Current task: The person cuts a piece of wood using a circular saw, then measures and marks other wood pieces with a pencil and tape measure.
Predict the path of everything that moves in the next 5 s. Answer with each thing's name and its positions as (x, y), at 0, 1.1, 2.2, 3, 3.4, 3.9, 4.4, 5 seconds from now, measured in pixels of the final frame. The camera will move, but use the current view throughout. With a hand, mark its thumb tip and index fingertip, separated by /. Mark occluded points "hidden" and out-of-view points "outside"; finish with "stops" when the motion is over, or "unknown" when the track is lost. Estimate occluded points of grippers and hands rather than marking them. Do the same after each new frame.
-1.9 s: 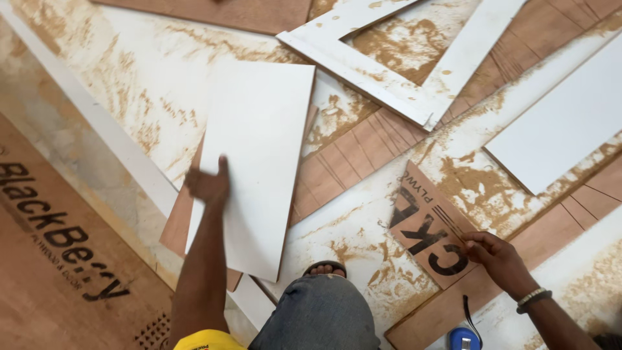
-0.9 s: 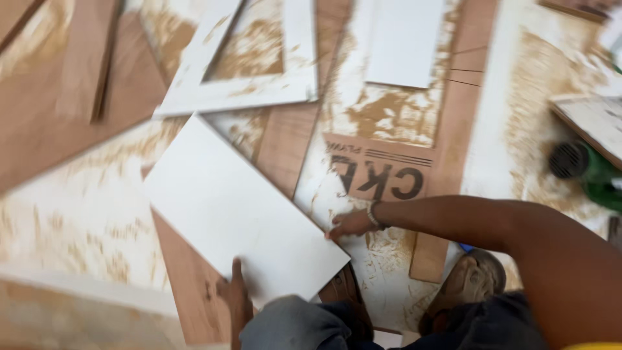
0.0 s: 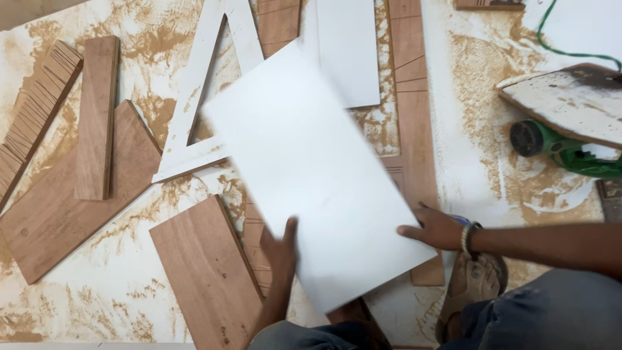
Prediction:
plywood board with one white face: (316, 175) (402, 132) (427, 141) (427, 141) (427, 141) (410, 141) (429, 107) (467, 120)
blue tape measure: (459, 222) (451, 248) (449, 224) (473, 190) (468, 190) (484, 209) (517, 213) hidden
left hand: (297, 218)/(281, 216) (363, 151)/(338, 141) (441, 218)/(437, 211) (340, 191)/(331, 187) (347, 187)/(336, 183) (355, 155)/(343, 155) (348, 149)/(343, 158) (355, 172)/(338, 125)
right hand: (398, 229)/(402, 219) (449, 264)/(458, 234) (445, 236)/(444, 217) (468, 189)/(472, 189) (459, 188)/(469, 187) (466, 211)/(472, 201) (529, 193)/(490, 191) (528, 96)/(540, 90)

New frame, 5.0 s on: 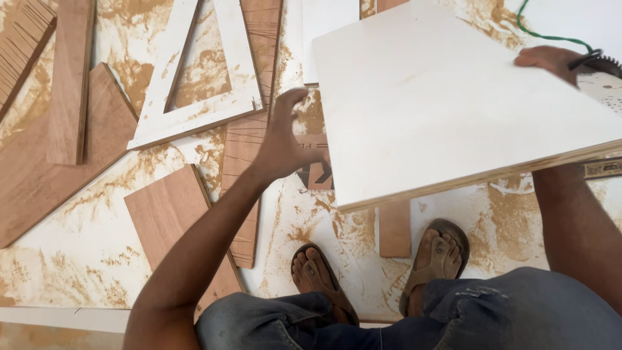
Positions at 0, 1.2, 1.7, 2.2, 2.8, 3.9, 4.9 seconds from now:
plywood board with one white face: (447, 102) (388, 85) (387, 107) (388, 122) (410, 175) stops
blue tape measure: hidden (501, 106) (453, 195) (454, 187) (405, 210) (476, 180) (476, 167)
left hand: (329, 155)/(312, 103) (327, 103)/(306, 95) (334, 154)/(321, 152) (336, 149)/(327, 140) (393, 200)/(390, 193) (337, 176)/(328, 170) (380, 218)/(390, 169)
right hand: (522, 74)/(536, 68) (477, 111)/(491, 93) (437, 178)/(438, 177) (436, 170)/(439, 163) (389, 191)/(387, 162) (469, 179)/(477, 183) (445, 158)/(461, 152)

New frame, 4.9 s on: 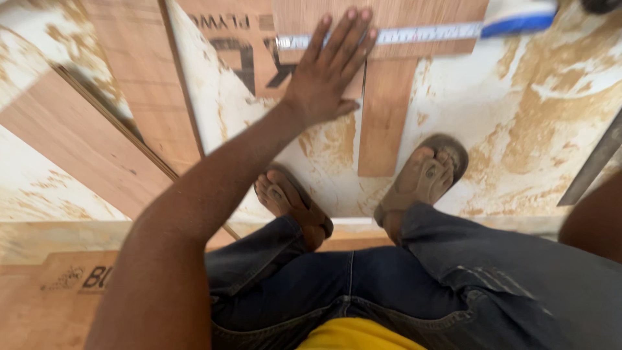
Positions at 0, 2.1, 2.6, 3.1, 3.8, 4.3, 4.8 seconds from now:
blue tape measure: (517, 17) hidden hidden hidden hidden outside (522, 15)
light blue pencil: hidden hidden hidden (424, 20) (440, 5) outside (529, 16)
left hand: (358, 106)/(374, 29) (386, 86)/(383, 18) (375, 86)/(384, 25) (372, 87)/(387, 21) (375, 88)/(390, 18) (375, 87)/(390, 15) (373, 77)/(386, 7)

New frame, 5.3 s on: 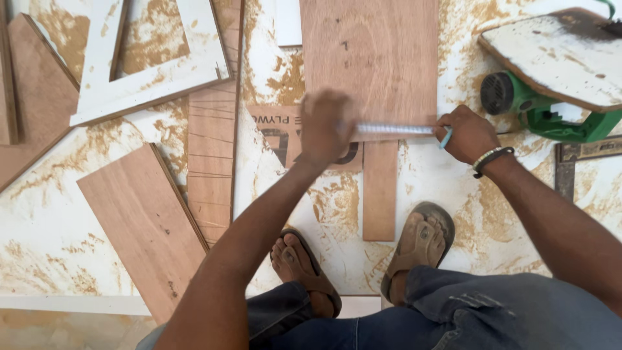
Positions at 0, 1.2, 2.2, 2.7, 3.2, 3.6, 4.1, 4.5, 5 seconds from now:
blue tape measure: (444, 131) outside (466, 11) (461, 1) outside stops
light blue pencil: (446, 137) outside outside outside outside outside outside stops
left hand: (349, 117)/(342, 100) (376, 10)/(359, 1) (381, 1)/outside outside outside outside stops
right hand: (436, 130)/(441, 126) outside outside/(468, 1) outside unknown

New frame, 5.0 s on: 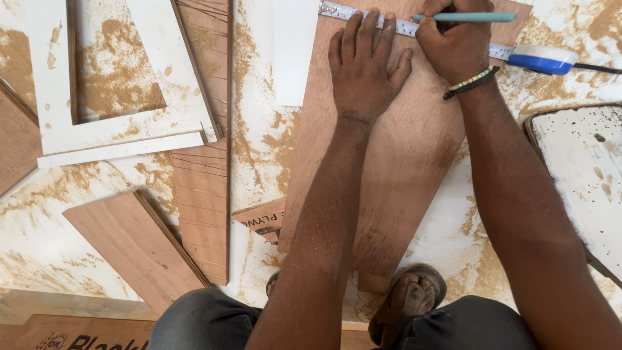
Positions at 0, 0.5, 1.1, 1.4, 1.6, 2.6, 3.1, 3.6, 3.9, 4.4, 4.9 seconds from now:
plywood board with one white face: (387, 134) (387, 134) (387, 134) (375, 133) (367, 130) (388, 137) (393, 141) (400, 138) (407, 142) (406, 184) (303, 229)
blue tape measure: (541, 59) (523, 69) (500, 81) (429, 193) (450, 245) (455, 289) stops
light blue pencil: (466, 17) (479, 55) (495, 99) (433, 201) (468, 221) (441, 189) (439, 185) (440, 191) (440, 194) (441, 194) (495, 203)
left hand: (407, 52)/(389, 18) (403, 51)/(387, 19) (378, 97)/(353, 64) (304, 165)/(272, 151) (296, 159)/(287, 157) (327, 87)/(303, 94) (328, 81)/(302, 89) (328, 85)/(308, 80) (327, 84)/(312, 78) (332, 86)/(322, 83) (249, 100)/(267, 101)

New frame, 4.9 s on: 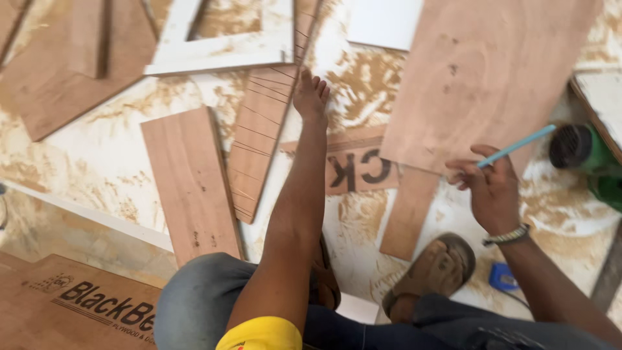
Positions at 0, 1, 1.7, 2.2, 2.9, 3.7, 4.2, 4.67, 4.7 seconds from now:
white triangular wooden frame: (228, 19) (197, 21) (182, 8) (243, 22) (301, 92) (316, 95) (318, 93) (317, 83) (318, 82)
left hand: (301, 68)/(314, 77) (261, 72)/(251, 53) (199, 101)/(179, 50) (246, 132)/(231, 82) (272, 187)/(260, 142) (281, 182)/(275, 135) (279, 178)/(276, 133) stops
right hand: (471, 163)/(472, 154) (374, 201)/(384, 162) (348, 173)/(352, 140) (300, 91)/(303, 95) (341, 178)/(334, 177) (359, 174)/(360, 177) (363, 176)/(364, 176) (366, 175)/(369, 173) (366, 175)/(370, 173)

